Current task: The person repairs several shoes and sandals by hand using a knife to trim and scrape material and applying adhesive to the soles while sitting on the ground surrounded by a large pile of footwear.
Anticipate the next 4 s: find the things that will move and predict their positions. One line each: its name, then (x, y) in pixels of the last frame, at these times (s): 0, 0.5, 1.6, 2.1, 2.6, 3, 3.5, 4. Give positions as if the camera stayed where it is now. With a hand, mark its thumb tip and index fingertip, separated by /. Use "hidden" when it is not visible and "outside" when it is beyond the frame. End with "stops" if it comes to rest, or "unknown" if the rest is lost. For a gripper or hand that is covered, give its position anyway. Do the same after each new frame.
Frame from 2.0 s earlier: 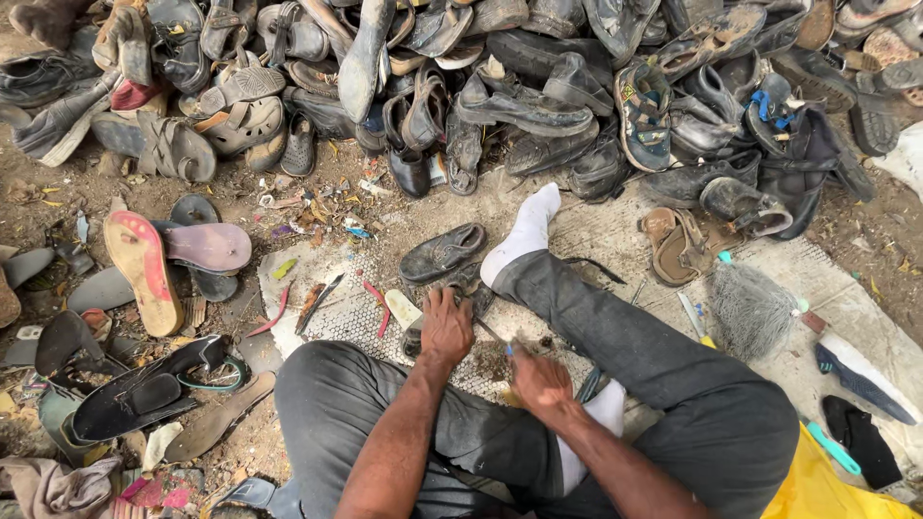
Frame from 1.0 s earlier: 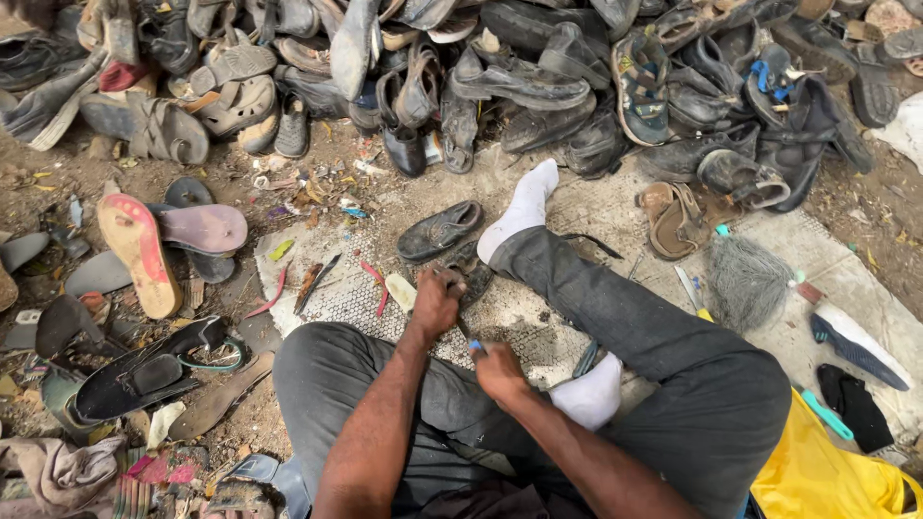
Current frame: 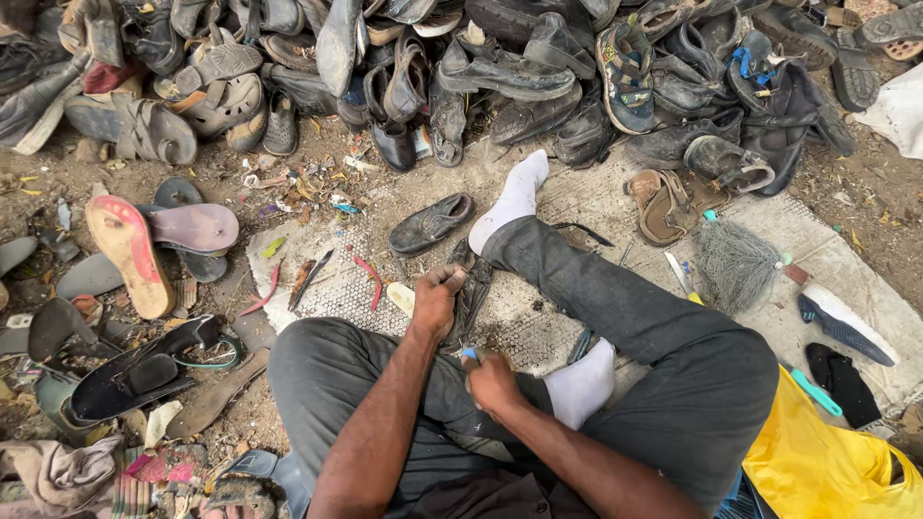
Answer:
blue-handled knife: (467, 350) (477, 364) (484, 366) (507, 345) (507, 366) (494, 368) (524, 357) (487, 300)
worn dark leather shoe: (464, 285) (462, 286) (461, 280) (482, 306) (481, 294) (482, 294) (469, 303) (446, 304)
left hand: (462, 274)/(461, 267) (451, 326)/(440, 314) (451, 295)/(440, 296) (485, 283)/(480, 283) (477, 275)/(463, 273) (468, 273)/(465, 271) (426, 288)/(435, 292) (410, 291)/(410, 307)
right hand: (464, 365)/(464, 373) (475, 372)/(473, 374) (486, 378)/(487, 372) (506, 347)/(508, 354) (505, 375)/(505, 374) (493, 381)/(494, 379) (519, 381)/(521, 377) (477, 317)/(481, 296)

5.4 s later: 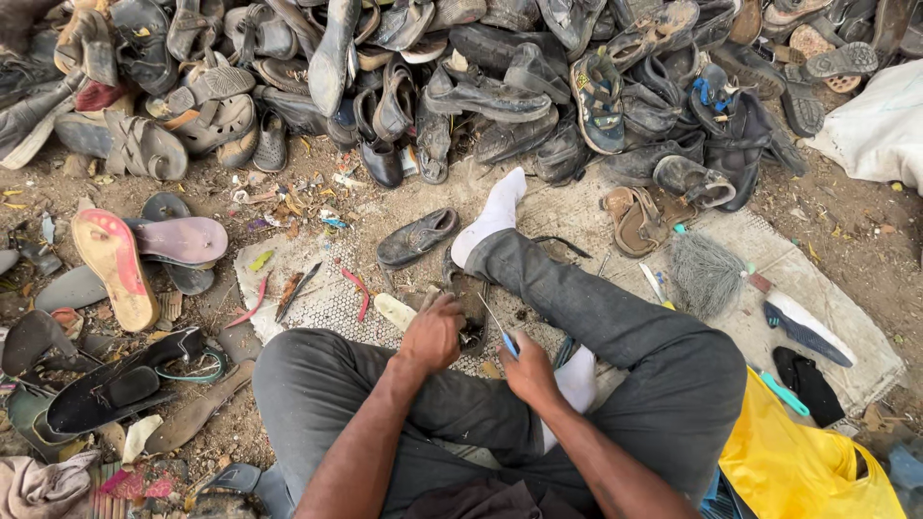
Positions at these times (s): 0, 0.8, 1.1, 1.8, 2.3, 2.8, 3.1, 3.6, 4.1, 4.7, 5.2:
blue-handled knife: (503, 333) (453, 307) (286, 388) (553, 325) (508, 315) (504, 339) (495, 339) (486, 327) (505, 343) (500, 308) (489, 307)
worn dark leather shoe: (461, 307) (444, 298) (462, 299) (467, 263) (471, 261) (471, 263) (470, 260) (469, 261) (478, 282) (473, 289) (465, 288)
long dusty brown shoe sole: hidden hidden (318, 322) (141, 330) stops
left hand: (448, 327)/(465, 312) (448, 346)/(452, 333) (459, 328)/(452, 323) (508, 313)/(509, 297) (494, 303)/(489, 305) (499, 290)/(491, 294) (487, 278)/(487, 285) (469, 258)/(473, 264) (472, 298)/(476, 293) (469, 297)/(466, 288) (465, 300)/(455, 287)
right hand: (496, 342)/(503, 334) (446, 310)/(459, 303) (326, 365)/(307, 357) (559, 348)/(550, 344) (512, 320)/(515, 325) (504, 347)/(505, 350) (492, 351)/(494, 350) (482, 340)/(486, 338) (503, 350)/(502, 358) (503, 311)/(504, 305) (493, 317)/(489, 314)

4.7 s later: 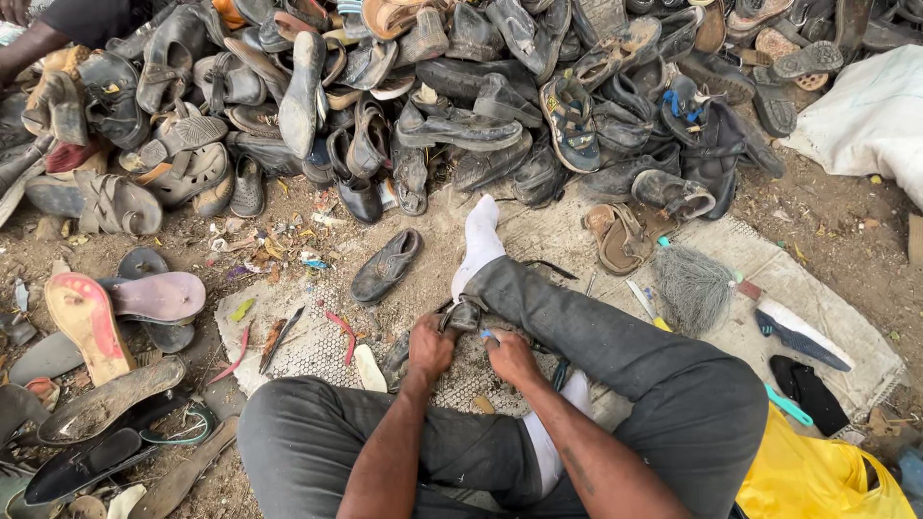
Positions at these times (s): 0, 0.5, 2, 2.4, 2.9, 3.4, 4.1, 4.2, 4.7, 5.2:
blue-handled knife: (485, 333) (472, 335) (458, 360) (473, 369) (486, 339) (485, 370) (475, 414) (469, 400) (463, 340) (461, 353)
worn dark leather shoe: (454, 317) (448, 316) (428, 329) (443, 330) (462, 316) (465, 321) (466, 325) (464, 327) (429, 334) (397, 301)
left hand: (452, 327)/(448, 317) (448, 328)/(437, 315) (409, 318)/(397, 315) (421, 367)/(411, 362) (472, 344)/(461, 339) (470, 336)/(462, 349) (449, 321)/(454, 324) (438, 318)/(445, 320) (435, 354)/(396, 350) (404, 319)/(408, 348)
right hand: (488, 336)/(489, 330) (477, 345)/(474, 342) (466, 373)/(467, 369) (468, 376)/(471, 368) (487, 344)/(488, 341) (487, 375)/(484, 373) (472, 428)/(474, 434) (462, 409)/(461, 415) (476, 352)/(474, 334) (473, 367)/(470, 349)

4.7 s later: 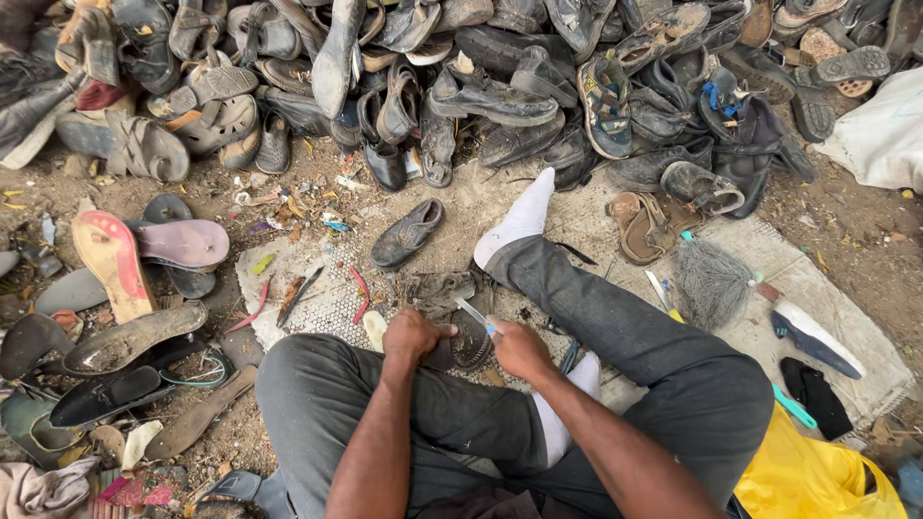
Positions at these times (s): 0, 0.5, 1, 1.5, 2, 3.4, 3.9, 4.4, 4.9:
blue-handled knife: (480, 319) (478, 331) (466, 325) (496, 324) (527, 323) (576, 257) (526, 343) (531, 326) (503, 305)
worn dark leather shoe: (447, 310) (418, 274) (448, 290) (442, 297) (10, 475) hidden hidden hidden hidden
dusty black slip-on shoe: (407, 232) (407, 232) (407, 232) (407, 232) (407, 232) (424, 238) (470, 295) (480, 281) (474, 285)
left hand: (452, 329)/(413, 321) (424, 293)/(424, 322) (448, 318)/(430, 334) (433, 327)/(423, 336) (191, 406)/(177, 412) (442, 278)/(414, 289) (445, 323)/(434, 300) (469, 303)/(468, 281) (472, 307)/(465, 304)
right hand: (493, 332)/(491, 314) (489, 346)/(487, 328) (482, 337)/(470, 320) (480, 346)/(481, 350) (506, 350)/(516, 352) (554, 275)/(551, 278) (505, 341)/(508, 361) (526, 336)/(525, 352) (515, 323)/(516, 308)

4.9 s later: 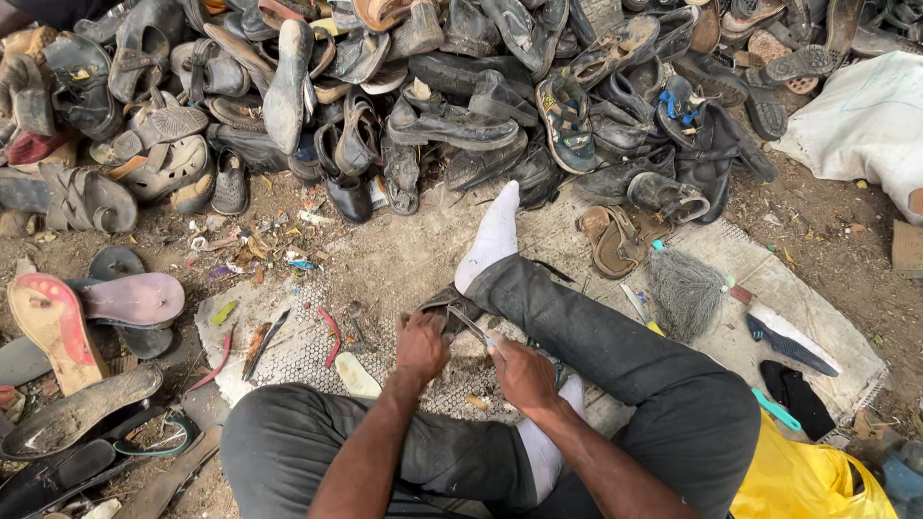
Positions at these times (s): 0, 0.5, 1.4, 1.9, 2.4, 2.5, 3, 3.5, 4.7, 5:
blue-handled knife: (477, 332) (459, 325) (465, 349) (462, 353) (477, 368) (483, 370) (477, 392) (479, 388) (488, 396) (483, 350)
dusty black slip-on shoe: (447, 313) (448, 306) (450, 309) (451, 311) (465, 319) (469, 316) (473, 322) (477, 327) (452, 333) (430, 343)
left hand: (448, 334)/(440, 332) (439, 337)/(441, 330) (447, 331)/(446, 332) (453, 331)/(448, 332) (474, 339)/(474, 337) (477, 338)/(477, 334) (481, 334)/(479, 329) (481, 333)/(480, 330) (470, 359)/(474, 359) (473, 337)/(460, 340)
right hand: (491, 349)/(492, 333) (474, 342)/(471, 321) (475, 367)/(475, 349) (469, 372)/(469, 361) (485, 382)/(484, 373) (482, 388)/(485, 390) (472, 403)/(475, 391) (472, 389)/(470, 390) (485, 404)/(481, 390) (484, 363)/(487, 359)

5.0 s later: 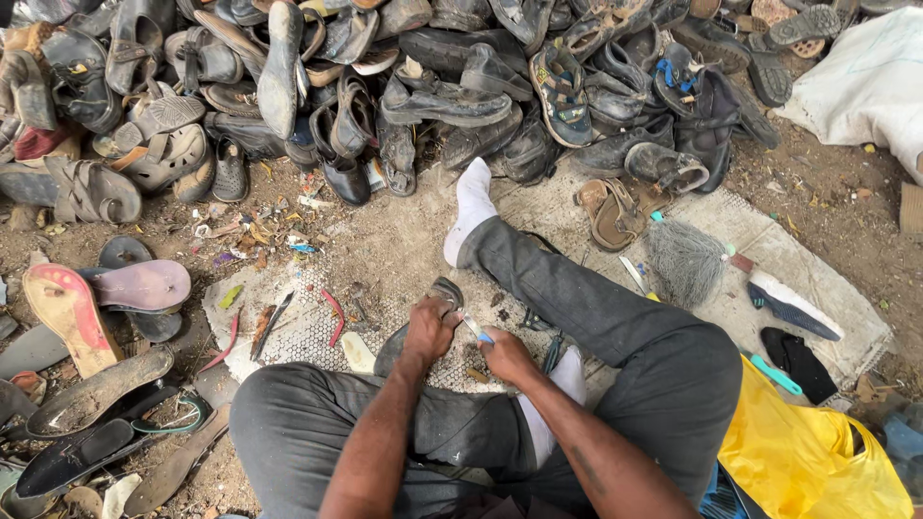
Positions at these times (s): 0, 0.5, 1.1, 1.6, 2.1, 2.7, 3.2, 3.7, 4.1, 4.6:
blue-handled knife: (477, 330) (469, 335) (459, 323) (454, 330) (468, 367) (472, 335) (474, 364) (468, 403) (467, 400) (490, 401)
dusty black slip-on shoe: (423, 324) (412, 324) (418, 318) (419, 313) (421, 320) (426, 327) (424, 328) (425, 330) (432, 324) (457, 324)
left hand: (465, 317)/(453, 321) (442, 306)/(437, 310) (441, 299)/(437, 312) (430, 293)/(431, 296) (439, 303)/(431, 302) (443, 306)/(434, 304) (438, 308)/(439, 306) (437, 308)/(438, 310) (430, 299)/(434, 300) (428, 301)/(438, 301)
right hand: (479, 343)/(482, 339) (477, 349)/(477, 339) (461, 329)/(460, 326) (459, 340)/(458, 330) (474, 378)/(468, 354) (477, 347)/(475, 343) (485, 378)/(480, 359) (475, 423)/(477, 410) (465, 420)/(467, 413) (496, 430)/(499, 409)

